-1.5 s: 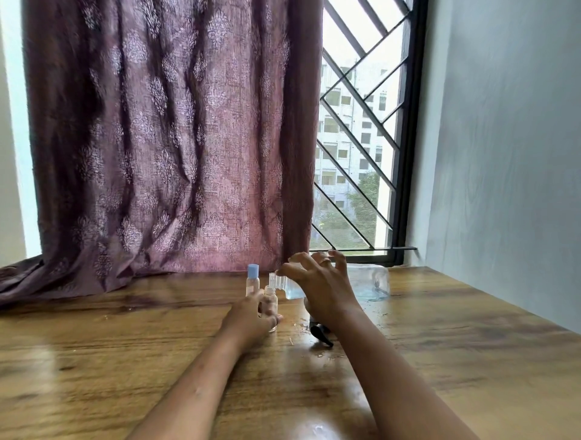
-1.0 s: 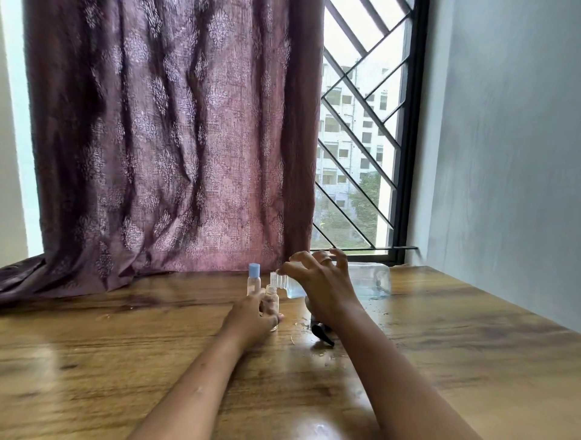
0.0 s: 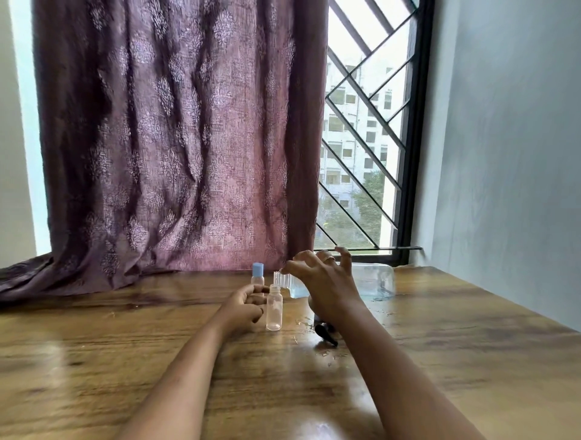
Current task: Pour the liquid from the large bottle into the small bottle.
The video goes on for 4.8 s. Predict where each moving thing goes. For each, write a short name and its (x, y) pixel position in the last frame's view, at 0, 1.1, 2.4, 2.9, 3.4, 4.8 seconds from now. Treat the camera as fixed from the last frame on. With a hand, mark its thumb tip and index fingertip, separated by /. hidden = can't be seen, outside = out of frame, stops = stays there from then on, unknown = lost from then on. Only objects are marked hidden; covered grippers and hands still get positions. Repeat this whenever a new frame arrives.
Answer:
left hand: (259, 315)/(272, 294) (276, 308)/(275, 290) stops

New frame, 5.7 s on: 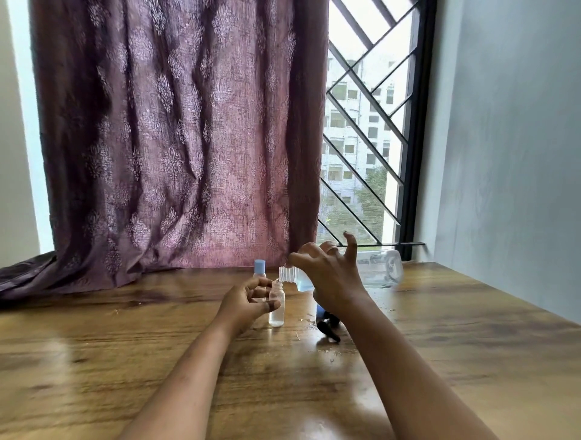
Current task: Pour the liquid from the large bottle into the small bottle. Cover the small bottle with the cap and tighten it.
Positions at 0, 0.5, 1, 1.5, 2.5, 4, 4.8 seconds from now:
large clear plastic bottle: (347, 271) (347, 271) (346, 272) (347, 272) (349, 271) (371, 273) (372, 274)
small blue cap: (320, 310) (320, 310) (320, 310) (320, 310) (320, 310) (320, 310) (312, 296)
right hand: (325, 278)/(288, 261) (324, 278)/(287, 261) (324, 279)/(287, 262) (323, 278)/(287, 261) (327, 276)/(291, 260) (352, 247)/(384, 221) (312, 292)/(302, 284)

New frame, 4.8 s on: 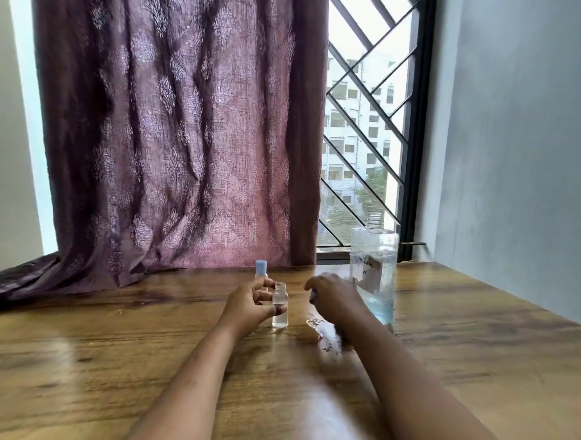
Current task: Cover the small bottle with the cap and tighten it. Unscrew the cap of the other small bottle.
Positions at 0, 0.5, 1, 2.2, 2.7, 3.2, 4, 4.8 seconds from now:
small clear bottle: (281, 307) (281, 307) (282, 308) (282, 308) (286, 308) (285, 294) (308, 296) (316, 290)
small blue cap: (313, 296) (285, 273) (284, 282) (283, 284) (290, 285) (291, 272) (309, 275) (318, 271)
left hand: (285, 310)/(279, 290) (288, 309)/(281, 287) (290, 310)/(284, 285) (289, 310)/(281, 292) (292, 314)/(290, 297) (294, 300)/(287, 279) (278, 296)/(276, 289) (269, 290)/(266, 290)
right hand: (313, 291)/(303, 283) (282, 274)/(288, 271) (273, 288)/(280, 278) (299, 252)/(297, 257) (276, 296)/(286, 283) (277, 278)/(288, 266) (310, 281)/(308, 269) (327, 283)/(315, 256)

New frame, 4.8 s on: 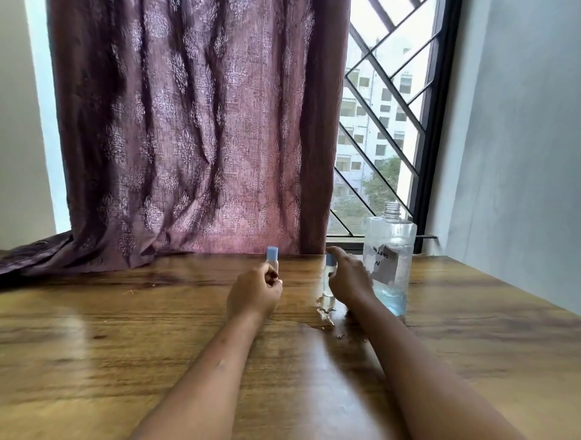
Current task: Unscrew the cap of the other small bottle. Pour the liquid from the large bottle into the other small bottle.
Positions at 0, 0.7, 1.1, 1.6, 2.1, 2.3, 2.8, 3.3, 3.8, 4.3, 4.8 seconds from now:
small clear bottle: (271, 271) (265, 270) (272, 277) (274, 287) (284, 285) (286, 284) (284, 285) (285, 291) stops
small blue cap: (271, 254) (266, 251) (274, 260) (276, 267) (287, 268) (290, 265) (303, 269) (305, 283) (308, 295) stops
left hand: (281, 277)/(277, 276) (274, 280)/(261, 263) (287, 273)/(269, 248) (297, 277)/(275, 256) (306, 291)/(280, 260) (308, 290)/(285, 260) (290, 292)/(287, 264) (293, 294)/(288, 267) (292, 291)/(287, 265) (296, 296)/(297, 283) (299, 296)/(298, 285)
right hand: (339, 272)/(328, 245) (265, 259)/(263, 248) (272, 262)/(273, 258) (293, 265)/(287, 243) (276, 280)/(271, 271) (284, 275)/(275, 263) (292, 270)/(298, 272) (299, 295)/(306, 289) (301, 296)/(312, 286) (387, 213)/(404, 200) (362, 230)/(400, 215)

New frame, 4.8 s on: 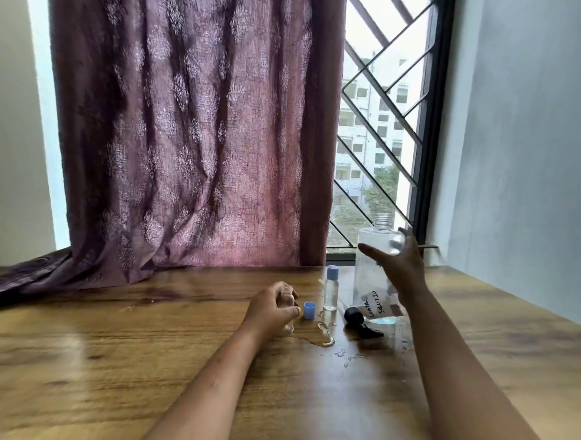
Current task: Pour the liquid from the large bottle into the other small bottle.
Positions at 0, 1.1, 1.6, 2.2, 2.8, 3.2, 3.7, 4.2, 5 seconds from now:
large clear plastic bottle: (379, 271) (358, 285) (352, 280) (353, 278) (351, 272) stops
right hand: (361, 244)/(399, 228) (323, 300)/(320, 253) (322, 306)/(312, 260) (326, 300)/(310, 257) (337, 305)/(308, 262) (337, 303)/(308, 260) (338, 306)/(309, 260) stops

